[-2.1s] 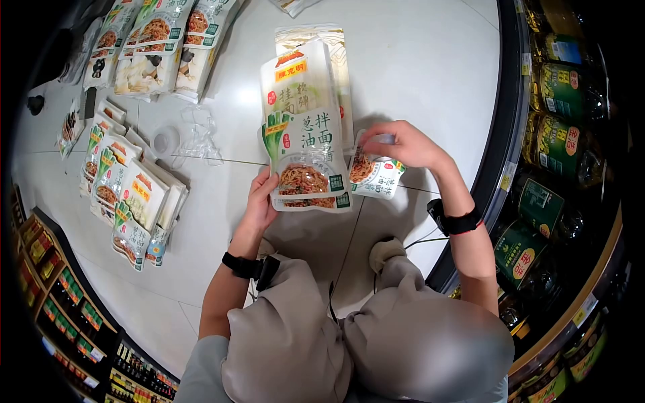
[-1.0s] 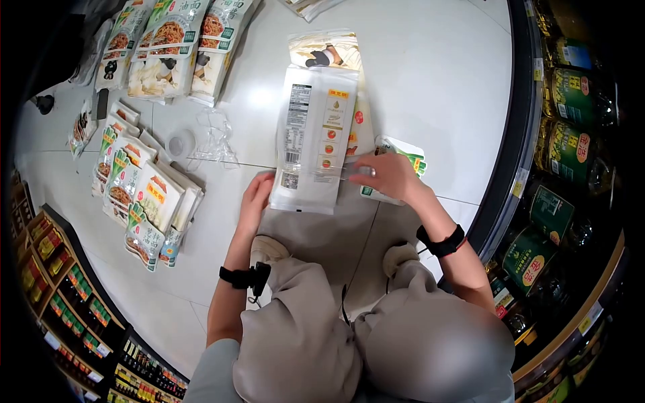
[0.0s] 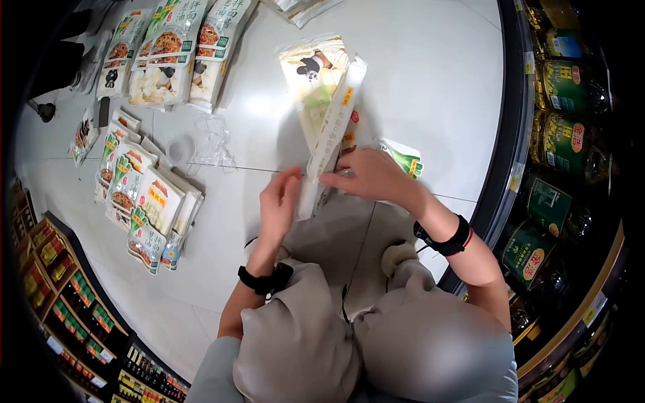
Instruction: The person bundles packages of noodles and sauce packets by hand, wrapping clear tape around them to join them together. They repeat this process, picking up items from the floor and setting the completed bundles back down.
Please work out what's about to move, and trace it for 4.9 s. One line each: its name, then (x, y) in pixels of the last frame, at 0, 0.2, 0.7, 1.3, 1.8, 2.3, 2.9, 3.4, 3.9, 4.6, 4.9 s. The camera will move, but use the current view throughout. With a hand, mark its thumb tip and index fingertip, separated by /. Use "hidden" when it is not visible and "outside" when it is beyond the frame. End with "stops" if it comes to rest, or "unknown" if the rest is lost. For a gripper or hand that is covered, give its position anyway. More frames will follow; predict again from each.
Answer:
noodle package bundled with sauce packets: (331, 136) (325, 132) (314, 134) (310, 140) (326, 134) (320, 139) (322, 139) (326, 133) (318, 141) (315, 143) (320, 141)
clear tape roll: hidden hidden (361, 186) (373, 168) hidden hidden (418, 176) (437, 173) (451, 153) (445, 151) (445, 151)
left hand: (296, 178)/(291, 164) (311, 191)/(293, 166) (290, 179)/(287, 180) (275, 176)/(278, 174) (313, 179)/(329, 181) (309, 163)/(303, 159) (312, 162)/(311, 157) (347, 195)/(354, 166) (331, 187)/(335, 160) (321, 185)/(327, 176) (317, 185)/(326, 175)
right hand: (327, 175)/(348, 182) (311, 180)/(330, 180) (355, 184)/(360, 183) (366, 165)/(365, 160) (330, 164)/(335, 167) (341, 173)/(338, 166) (414, 168)/(413, 170) (449, 169)/(445, 166) (439, 160)/(439, 145) (368, 163)/(368, 160) (374, 167)/(374, 166)

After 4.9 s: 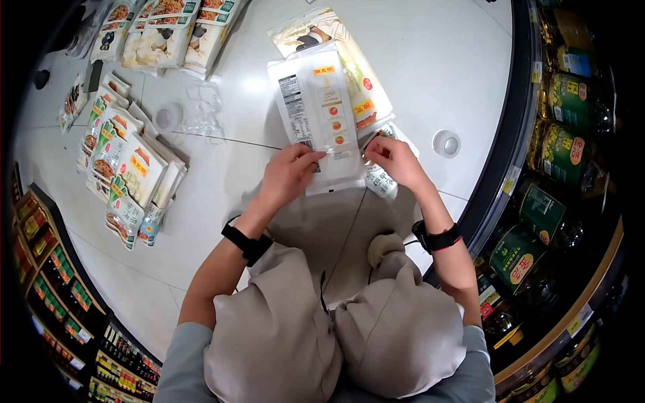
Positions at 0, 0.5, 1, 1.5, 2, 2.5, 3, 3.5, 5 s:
left hand: (309, 163)/(320, 154) (341, 151)/(343, 145) (321, 162)/(326, 151) (345, 158)/(351, 148) (346, 150)/(343, 144) (347, 146)/(347, 136) (346, 151)/(346, 142) (347, 138)/(344, 133) (344, 144)/(343, 134)
right hand: (371, 151)/(371, 150) (367, 147)/(368, 145) (369, 155)/(367, 150) (371, 159)/(365, 155) (361, 163)/(358, 166) (370, 156)/(365, 155) (372, 129)/(367, 126) (366, 152)/(364, 143) (359, 147)/(357, 142)

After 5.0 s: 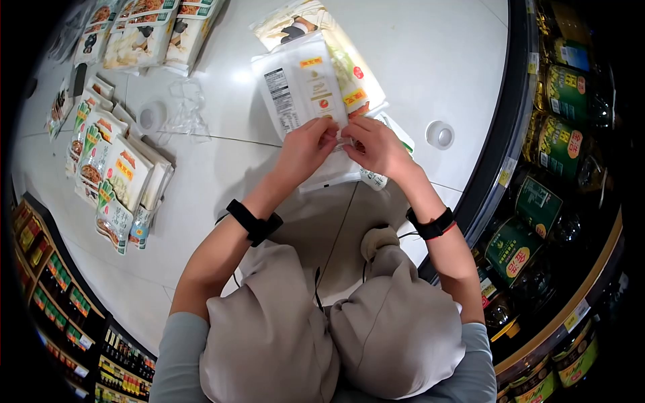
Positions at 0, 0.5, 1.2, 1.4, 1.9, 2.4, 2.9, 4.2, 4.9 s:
noodle package bundled with sauce packets: (304, 108) (305, 108) (304, 108) (303, 108) (304, 108) (304, 112) (334, 110) (323, 109) (296, 113)
left hand: (333, 138)/(333, 127) (330, 139)/(334, 133) (336, 134)/(336, 130) (333, 140)/(335, 133) (336, 134)/(337, 127) (283, 152)/(286, 144) (326, 205)/(335, 161) (275, 129)/(281, 129) (235, 148)/(243, 134)
right hand: (349, 141)/(348, 135) (348, 128)/(349, 125) (349, 131)/(349, 128) (353, 137)/(349, 131) (343, 135)/(348, 130) (324, 178)/(331, 140) (340, 151)/(345, 135) (327, 156)/(320, 139) (291, 172)/(281, 157)

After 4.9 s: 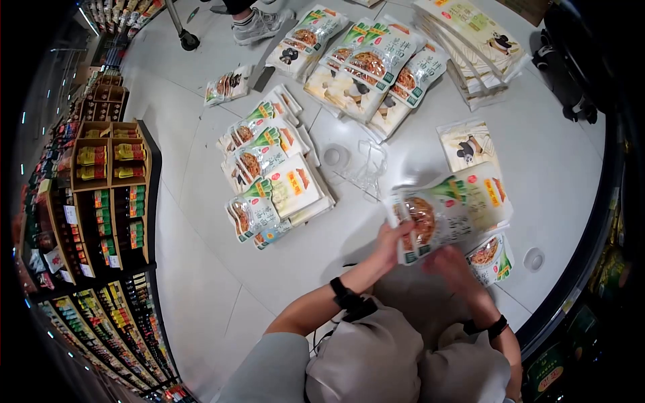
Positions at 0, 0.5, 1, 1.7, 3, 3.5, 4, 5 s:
noodle package bundled with sauce packets: (448, 212) (261, 188) stops
clear tape roll: (533, 259) (533, 259) (537, 260) (543, 262) (543, 262) (540, 257) (552, 196) (519, 24)
noodle package with panda print: (472, 161) (472, 161) (472, 161) (487, 182) (472, 171) stops
green and white sauce packet: (488, 259) (487, 266) (494, 262) (490, 260) (505, 200) (505, 200) (494, 175) hidden
left hand: (412, 221)/(415, 212) (210, 207)/(223, 199) (234, 182)/(225, 170) (481, 230)/(494, 203) (390, 219)/(391, 213) (336, 263)/(336, 243) (461, 182)/(475, 159) (520, 23)/(514, 26)
right hand: (435, 254)/(431, 241) (502, 265)/(500, 257) (532, 276)/(539, 263) (496, 268)/(517, 257) (514, 381)/(520, 366) (526, 261)/(541, 245) (499, 209)/(505, 180) (551, 17)/outside

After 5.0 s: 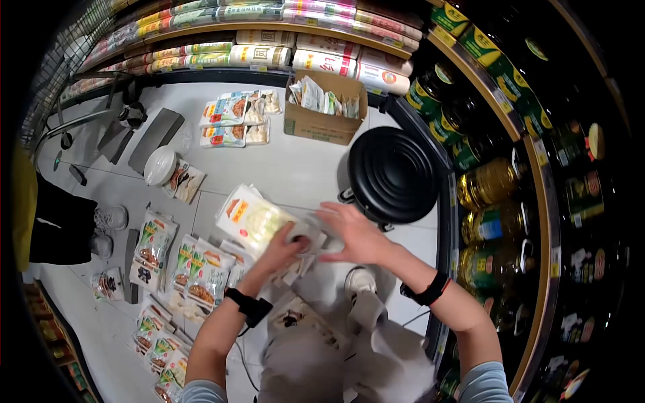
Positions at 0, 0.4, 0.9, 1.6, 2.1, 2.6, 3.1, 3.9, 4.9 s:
clear tape roll: (300, 242) (279, 219) (278, 215) (278, 217) (277, 220) (278, 220) (310, 353) hidden (230, 372)
bunch of sauce packets: (312, 97) (312, 97) (304, 91) (322, 97) (381, 85) (479, 323) (399, 355) (375, 348) (371, 332)
left hand: (303, 238)/(302, 226) (278, 223)/(276, 217) (278, 221)/(276, 217) (278, 223)/(275, 217) (276, 220)/(277, 215) (275, 215)/(277, 217) (303, 352)/(303, 339) outside (227, 371)/(227, 365)
right hand: (326, 246)/(326, 206) (324, 96)/(335, 88) (289, 100)/(314, 80) (326, 90)/(330, 89) (404, 103)/(403, 96) (492, 345)/(489, 333) (410, 367)/(415, 358) (383, 360)/(386, 353) outside

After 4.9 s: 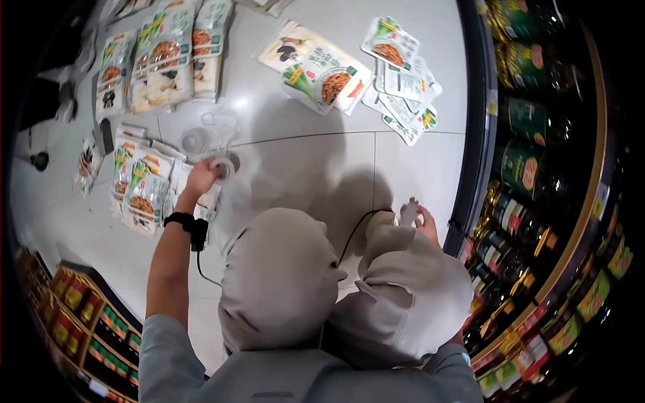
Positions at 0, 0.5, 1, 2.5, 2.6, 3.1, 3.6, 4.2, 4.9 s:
clear tape roll: (222, 168) (218, 166) (222, 169) hidden hidden hidden hidden hidden (369, 139)
noodle package with panda print: (313, 62) (313, 62) (313, 62) (315, 88) (309, 96) (296, 74) (309, 75) (311, 75) (311, 68)
green and white sauce packet: (321, 81) (321, 81) (321, 81) (415, 139) (426, 146) (366, 108) (308, 101) (317, 110) (311, 130)
green and white sauce packet: hidden hidden hidden hidden hidden hidden (404, 77) (414, 80) (310, 98)
left hand: (218, 170)/(219, 163) (220, 162)/(220, 161) (220, 165)/(224, 161) (321, 69)/(340, 48) (312, 75)/(327, 55) (292, 84)/(286, 89) (307, 123)/(316, 103) (318, 126)/(325, 107) (291, 102)/(294, 98)
right hand: (414, 213)/(419, 201) (396, 249)/(402, 238) (434, 233)/(435, 231) (431, 158)/(424, 145) (437, 166)/(431, 152) (391, 123)/(381, 114) (346, 109)/(354, 114) (430, 101)/(427, 97) (350, 110)/(358, 100)

